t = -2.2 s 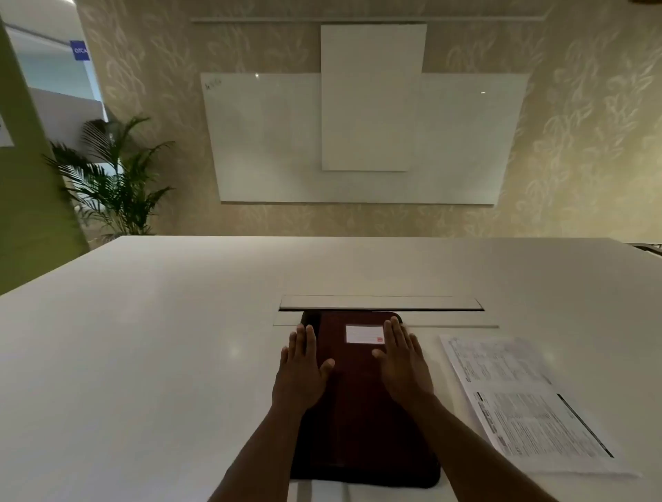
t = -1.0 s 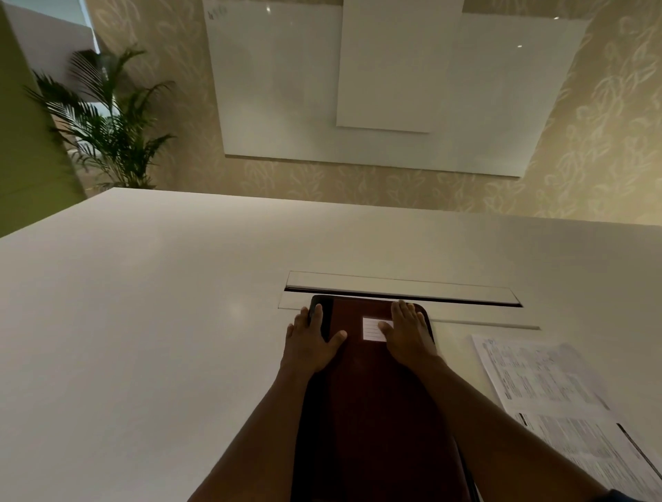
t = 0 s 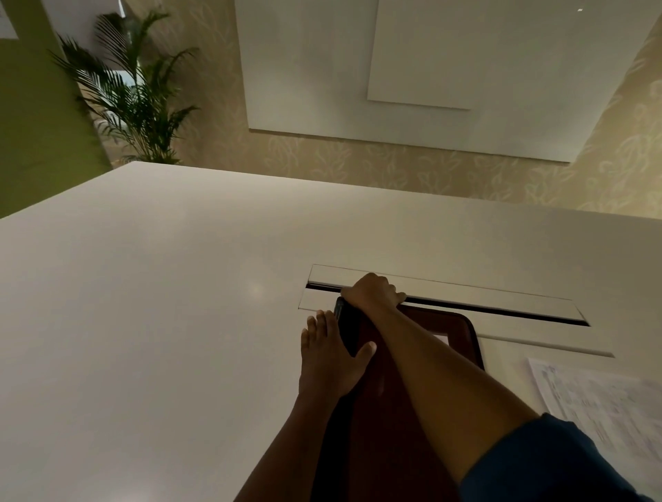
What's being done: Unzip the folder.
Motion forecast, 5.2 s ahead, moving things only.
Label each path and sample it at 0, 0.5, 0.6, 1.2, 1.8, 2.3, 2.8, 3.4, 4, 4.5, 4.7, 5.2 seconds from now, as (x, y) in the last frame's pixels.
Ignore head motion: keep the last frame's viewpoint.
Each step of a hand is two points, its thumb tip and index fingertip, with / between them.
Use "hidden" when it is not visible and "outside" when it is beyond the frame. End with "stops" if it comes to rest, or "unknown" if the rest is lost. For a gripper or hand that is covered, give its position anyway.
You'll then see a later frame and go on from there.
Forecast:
maroon zip folder: (398, 409) (393, 407) (393, 407) (403, 407) (404, 409) (402, 414) (402, 414) (399, 427) (411, 446) (417, 467) (418, 471) (419, 500)
left hand: (370, 340)/(324, 307) (371, 340)/(325, 306) (371, 340)/(325, 306) (372, 341)/(325, 308) (371, 341)/(324, 308) (371, 341)/(325, 309) (371, 342)/(326, 308) (365, 358)/(326, 322) (347, 427)/(312, 379) (337, 478)/(306, 417) (330, 495)/(303, 429) (292, 501)/(300, 453)
right hand: (346, 293)/(364, 292) (349, 299)/(360, 295) (353, 299)/(362, 295) (411, 302)/(420, 303) (475, 316)/(480, 324) (475, 336)/(472, 326) (486, 336)/(477, 338) (503, 374)/(495, 380) (531, 444)/(520, 452) outside outside outside

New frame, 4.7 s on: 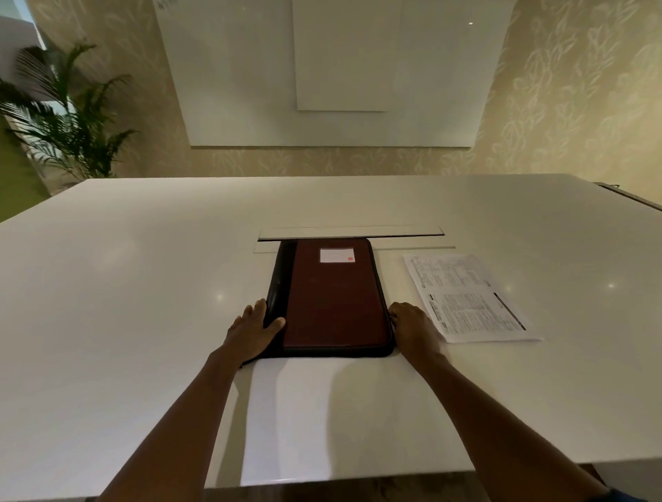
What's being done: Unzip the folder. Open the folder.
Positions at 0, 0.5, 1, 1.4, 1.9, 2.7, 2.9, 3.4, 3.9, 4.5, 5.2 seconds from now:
maroon zip folder: (326, 296) (324, 300) (320, 300) (318, 300) (308, 301) (307, 301) (308, 300) (306, 299) (306, 299) (315, 296) (324, 297)
left hand: (280, 320)/(262, 301) (258, 321)/(261, 309) (244, 330)/(250, 316) (248, 337)/(257, 323) (239, 366)/(242, 335) (238, 361)/(247, 340) (237, 363)/(247, 340) (229, 360)/(246, 341) (234, 356)/(247, 340) (290, 327)/(279, 302) (307, 294)/(284, 273)
right hand: (402, 321)/(395, 329) (406, 355)/(400, 359) (380, 366)/(374, 376) (356, 367)/(350, 376) (332, 370)/(325, 378) (333, 369)/(327, 357) (320, 368)/(313, 354) (258, 363)/(252, 355) (251, 356)/(250, 360) (320, 330)/(324, 321) (361, 290)/(376, 276)

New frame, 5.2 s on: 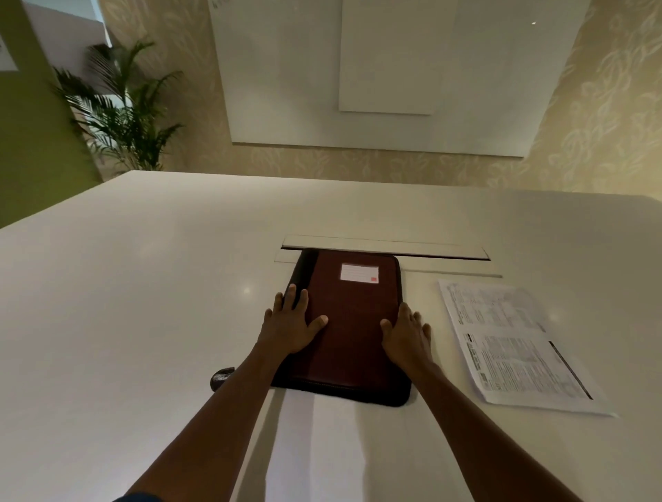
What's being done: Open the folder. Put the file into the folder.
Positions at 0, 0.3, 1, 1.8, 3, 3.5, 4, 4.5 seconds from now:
maroon zip folder: (343, 322) (345, 323) (346, 317) (321, 317) (274, 319) (276, 319) (269, 317) (269, 317)
left hand: (324, 317)/(302, 289) (325, 314)/(302, 287) (336, 298)/(313, 275) (311, 189)/(321, 183) (189, 282)/(173, 269) (197, 292)/(174, 282) (273, 277)/(256, 260) (379, 285)/(357, 265)
right hand: (386, 319)/(404, 303) (387, 313)/(404, 297) (388, 287)/(392, 272) (317, 189)/(306, 191) (355, 310)/(372, 297) (355, 310)/(374, 295) (373, 303)/(392, 287) (434, 299)/(450, 284)

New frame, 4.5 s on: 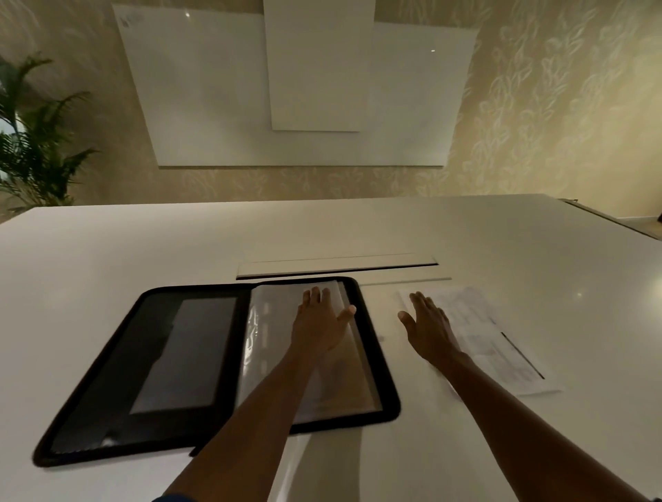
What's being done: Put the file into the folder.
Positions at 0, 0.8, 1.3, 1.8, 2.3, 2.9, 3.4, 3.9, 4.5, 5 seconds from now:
printed paper sheets: (481, 338) (464, 343) (467, 343) (465, 337) (464, 342) (464, 334) (451, 273) (441, 277) stops
left hand: (350, 306)/(324, 288) (439, 323)/(412, 312) (435, 309)/(431, 314) (445, 304)/(432, 311) (445, 303)/(418, 302) (448, 313)/(441, 304) (433, 271)/(428, 263) (426, 280)/(424, 270) (425, 296)/(423, 282) (419, 296)/(420, 296)
right hand: (402, 311)/(414, 294) (491, 325)/(498, 317) (492, 326)/(497, 323) (493, 326)/(498, 324) (494, 326)/(497, 323) (494, 324)/(499, 317) (494, 275)/(489, 265) (477, 287)/(475, 275) (474, 297)/(475, 287) (467, 302)/(467, 292)

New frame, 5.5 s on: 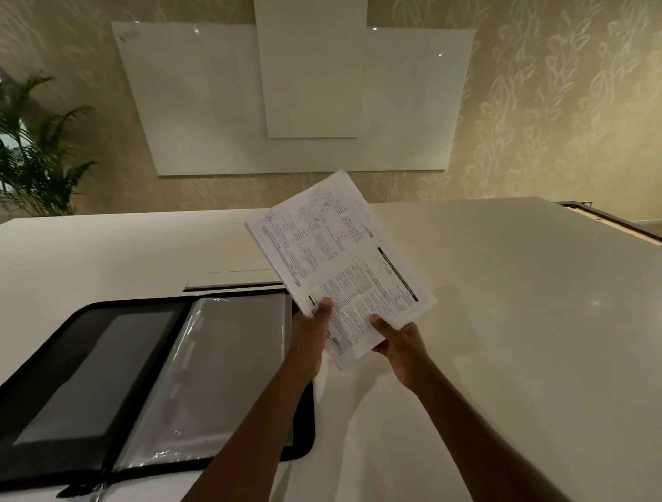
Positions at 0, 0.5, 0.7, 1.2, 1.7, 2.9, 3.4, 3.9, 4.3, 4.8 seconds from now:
maroon zip folder: (153, 379) (153, 379) (153, 379) (154, 379) (151, 377) (146, 395) (160, 393) (160, 392) stops
printed paper sheets: (341, 269) (338, 280) (346, 282) (351, 286) (345, 300) (349, 329) (349, 311) (332, 314) (327, 329) (326, 336)
left hand: (333, 299)/(330, 285) (306, 294)/(310, 287) (286, 295)/(302, 306) (313, 339)/(277, 322) (312, 368)/(285, 342) (259, 415)/(248, 412) (267, 362)/(241, 353) (256, 353)/(250, 360) (260, 341)/(240, 334) (247, 327)/(241, 322)
right hand: (369, 320)/(375, 298) (371, 319)/(372, 295) (377, 314)/(377, 297) (378, 314)/(380, 299) (374, 328)/(376, 313) (387, 362)/(388, 341) (388, 328)/(385, 314) (371, 317)/(364, 302) (371, 330)/(358, 317) (334, 287)/(339, 287)

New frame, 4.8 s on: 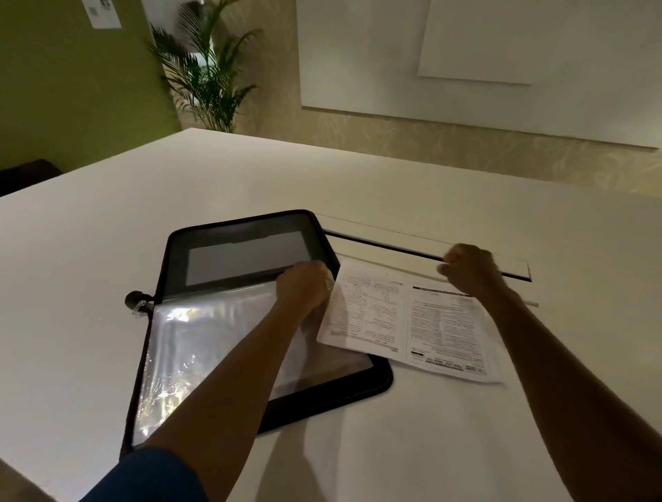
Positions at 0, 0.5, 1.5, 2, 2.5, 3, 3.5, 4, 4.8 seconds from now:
printed paper sheets: (405, 319) (401, 317) (382, 302) (379, 303) (385, 300) (393, 306) (389, 305) (375, 307) (363, 311)
left hand: (328, 281)/(325, 274) (329, 282)/(337, 282) (323, 279)/(329, 279) (322, 272)/(327, 273) (326, 274)/(330, 270) (341, 309)/(315, 269) (349, 319)/(311, 278) stops
right hand: (432, 270)/(438, 272) (360, 268)/(361, 268) (339, 273)/(334, 274) (339, 275)/(332, 275) (334, 264)/(328, 264) (371, 271)/(375, 257) (438, 291)/(457, 284) (431, 287)/(442, 274) (416, 295)/(422, 294)

